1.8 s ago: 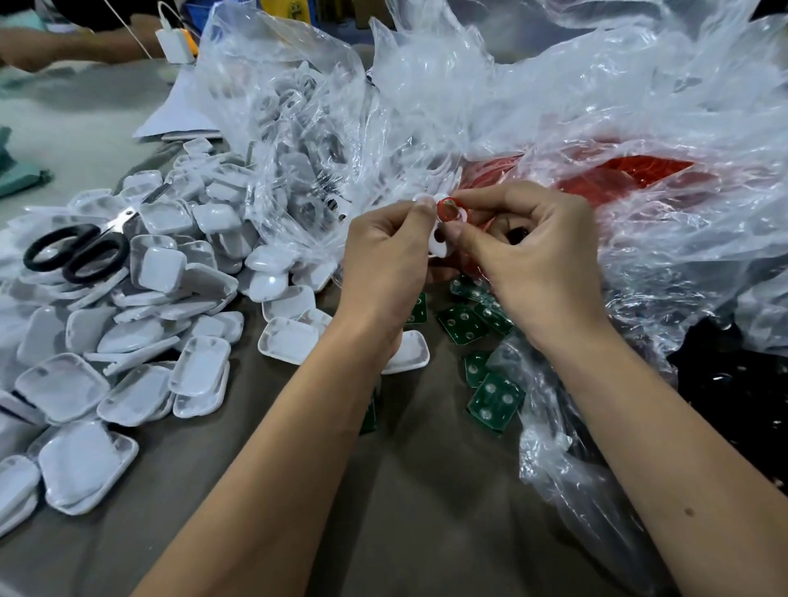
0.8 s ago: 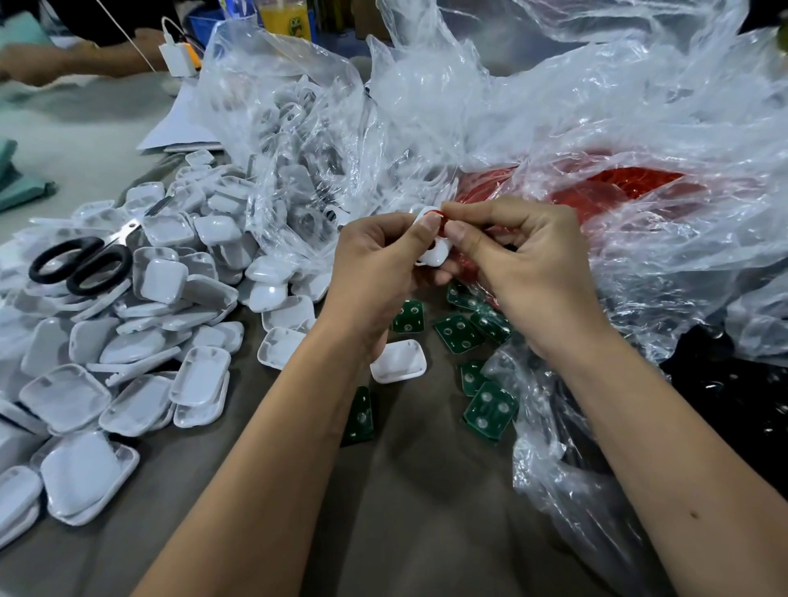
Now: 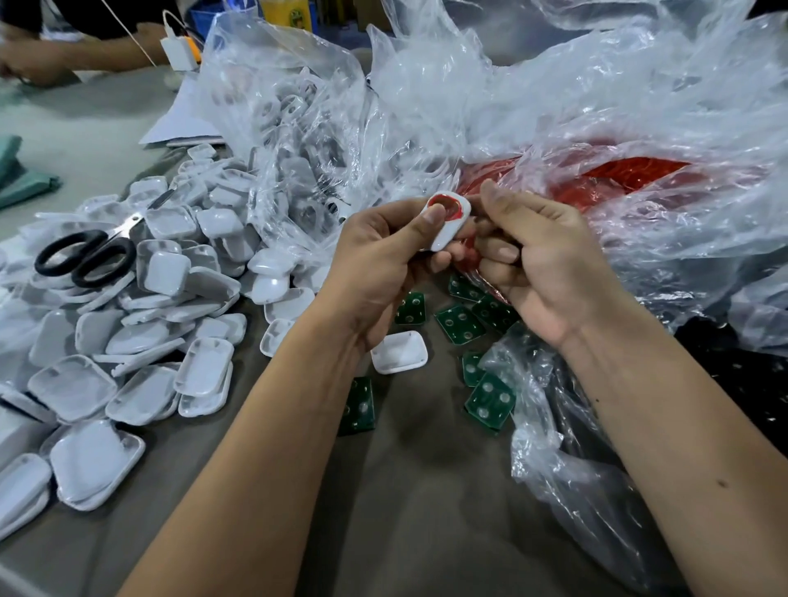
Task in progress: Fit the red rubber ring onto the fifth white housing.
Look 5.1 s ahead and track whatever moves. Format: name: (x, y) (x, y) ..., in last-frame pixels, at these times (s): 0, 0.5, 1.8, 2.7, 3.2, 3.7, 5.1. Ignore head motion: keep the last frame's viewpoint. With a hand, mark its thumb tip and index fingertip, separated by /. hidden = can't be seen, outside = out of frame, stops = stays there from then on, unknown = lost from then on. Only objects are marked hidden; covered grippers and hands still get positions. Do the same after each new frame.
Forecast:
white plastic housing with two holes: (446, 220) (437, 227) (417, 237) (423, 234) (439, 245) (474, 204) (443, 241)
red rubber ring: (447, 208) (444, 214) (428, 235) (436, 236) (444, 256) (475, 214) (446, 234)
left hand: (440, 214)/(456, 215) (437, 234)/(447, 205) (426, 224)/(445, 237) (423, 225)/(456, 248) (433, 229)/(432, 251) (443, 216)/(451, 229) (439, 220)/(456, 254)
right hand: (479, 196)/(469, 216) (460, 217)/(468, 207) (436, 246)/(432, 254) (431, 259)/(441, 250) (423, 277)/(453, 256) (462, 220)/(457, 233) (455, 231)/(450, 238)

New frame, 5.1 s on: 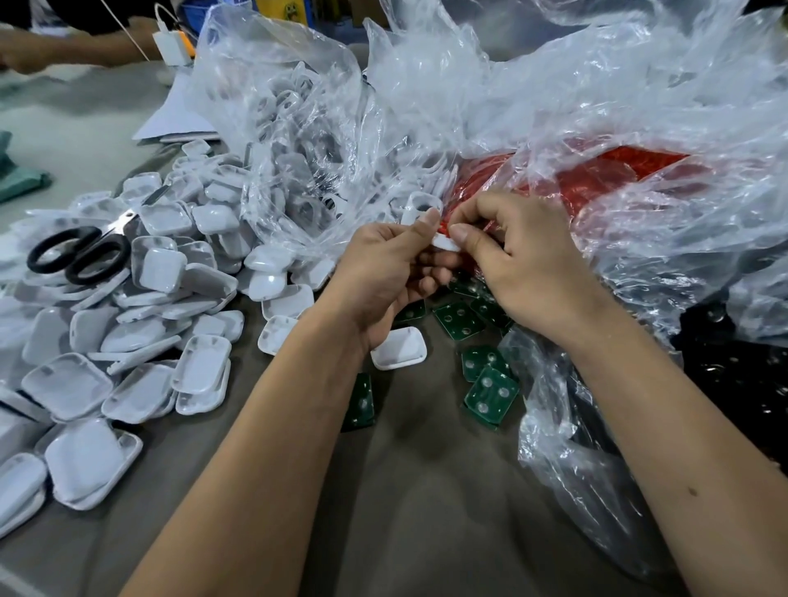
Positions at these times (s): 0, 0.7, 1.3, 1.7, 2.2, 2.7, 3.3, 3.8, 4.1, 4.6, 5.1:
white plastic housing with two holes: (441, 236) (439, 235) (446, 227) (446, 227) (444, 231) (443, 230) (443, 229) (442, 232) (443, 226) (426, 230) (428, 232)
left hand: (437, 215)/(454, 249) (431, 217)/(450, 250) (428, 218)/(458, 232) (426, 223)/(449, 231) (421, 224)/(446, 235) (420, 225)/(446, 237) (420, 224)/(447, 236) (427, 230)/(452, 241) (430, 227)/(456, 238) (413, 217)/(437, 233) (418, 220)/(438, 234)
right hand: (453, 226)/(447, 233) (450, 230)/(451, 221) (455, 221)/(457, 219) (456, 226)/(457, 225) (456, 234)/(457, 232) (454, 232)/(457, 231) (456, 230)/(454, 227) (450, 234)/(451, 232) (452, 235)/(456, 230) (441, 244)/(438, 235) (444, 242)/(441, 212)

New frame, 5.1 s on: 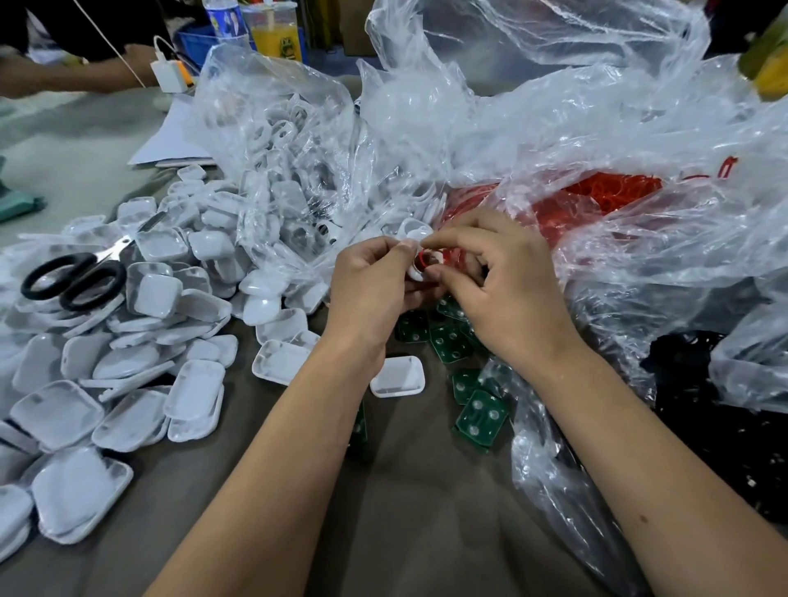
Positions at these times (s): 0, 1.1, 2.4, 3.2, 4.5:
white plastic housing with two holes: (419, 259) (421, 249) (426, 246) (436, 246) (436, 246)
left hand: (409, 247)/(428, 260) (421, 261)/(426, 263) (418, 246)/(432, 256) (428, 263)/(432, 264) (440, 264)/(434, 257)
right hand: (434, 268)/(431, 240) (431, 267)/(423, 238) (433, 254)/(423, 230) (437, 263)/(462, 228) (454, 244)/(451, 255)

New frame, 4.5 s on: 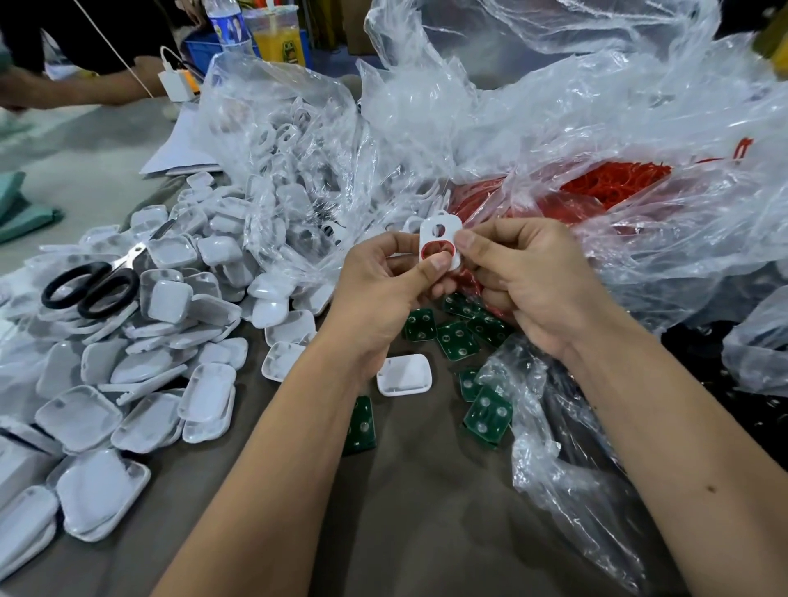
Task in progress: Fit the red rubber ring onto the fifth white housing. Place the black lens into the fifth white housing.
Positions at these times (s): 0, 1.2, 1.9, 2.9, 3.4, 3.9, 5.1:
white plastic housing with two holes: (440, 243) (420, 243) (398, 243) (408, 239) (442, 245) (449, 241) (418, 240)
red rubber ring: (437, 251) (414, 254) (400, 253) (417, 240) (439, 241) (463, 241) (425, 243)
black oval lens: hidden hidden (456, 262) (462, 235) (451, 251) (461, 242) (425, 243)
left hand: (445, 260)/(438, 253) (412, 230)/(425, 241) (391, 241)/(394, 226) (396, 242)/(390, 236) (433, 248)/(426, 257) (438, 250)/(428, 251) (411, 245)/(413, 243)
right hand: (458, 240)/(455, 251) (473, 249)/(448, 236) (442, 243)/(451, 246) (461, 240)/(460, 222) (449, 244)/(461, 244) (462, 228)/(485, 241) (450, 250)/(444, 218)

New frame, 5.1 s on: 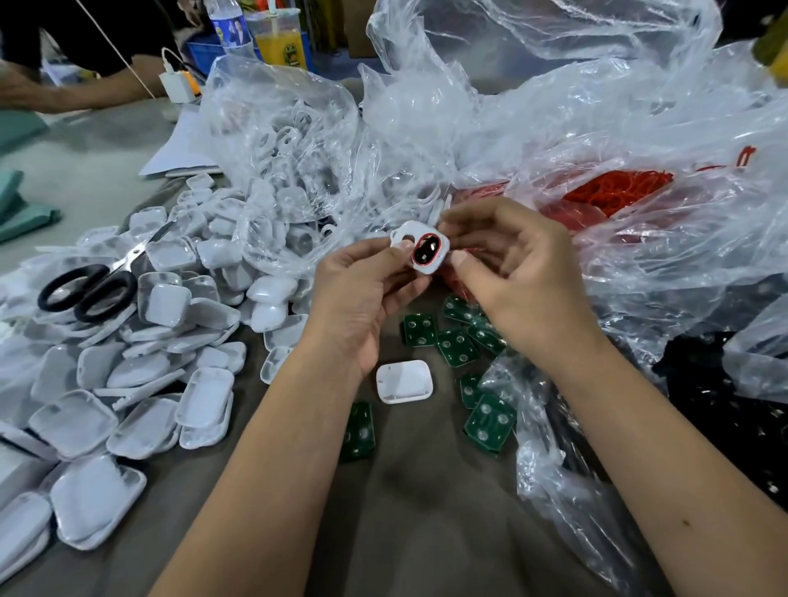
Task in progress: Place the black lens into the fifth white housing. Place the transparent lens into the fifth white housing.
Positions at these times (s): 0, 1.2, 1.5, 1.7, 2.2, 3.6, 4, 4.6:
white plastic housing with two holes: (419, 246) (438, 253) (444, 244) (446, 236) (435, 232) hidden hidden (438, 221)
red rubber ring: (426, 249) (443, 262) (447, 253) hidden hidden hidden hidden (444, 226)
black oval lens: (426, 249) (443, 261) (447, 252) hidden hidden hidden hidden (444, 226)
left hand: (412, 251)/(414, 249) (426, 247)/(435, 242) (431, 239)/(431, 239) (454, 245)/(444, 238) (440, 242)/(441, 231) unknown
right hand: (451, 257)/(445, 224) (460, 251)/(458, 231) (463, 242)/(471, 225) (452, 248)/(461, 234) (448, 245)/(453, 224) unknown

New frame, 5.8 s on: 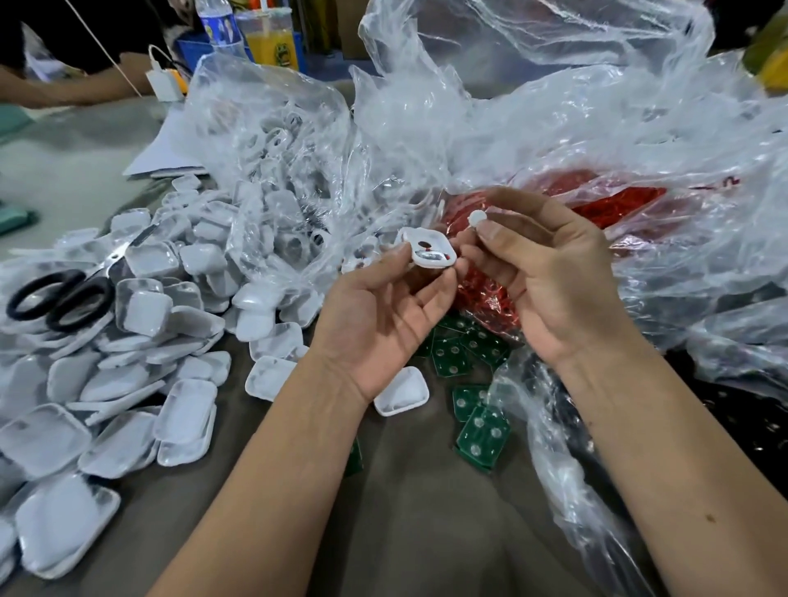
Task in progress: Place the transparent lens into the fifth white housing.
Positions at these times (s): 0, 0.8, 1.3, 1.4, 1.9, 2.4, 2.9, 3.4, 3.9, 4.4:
white plastic housing with two holes: (428, 247) (423, 264) (434, 273) (434, 274) (437, 278) (440, 281) (443, 280) (446, 281) (439, 265) (434, 259)
black oval lens: (430, 255) (418, 272) (431, 280) (432, 281) (434, 286) (437, 289) (439, 291) (443, 292) (443, 276) (438, 266)
small transparent lens: (477, 218) (461, 231) (441, 258) (436, 263) (439, 268) (442, 271) (445, 269) (449, 272) (436, 257) (431, 251)
left hand: (418, 254)/(445, 242) (408, 262)/(445, 258) (418, 272)/(443, 269) (419, 272)/(442, 269) (421, 274)/(447, 273) (422, 279)/(449, 276) (424, 282)/(458, 272) (430, 286)/(459, 275) (431, 272)/(450, 254) (423, 262)/(441, 250)
right hand: (483, 230)/(487, 199) (466, 234)/(460, 221) (441, 259)/(449, 251) (441, 258)/(444, 254) (441, 255)/(444, 255) (441, 269)/(447, 264) (448, 271)/(460, 261) (449, 277)/(462, 265) (446, 252)/(442, 245) (470, 251)/(432, 245)

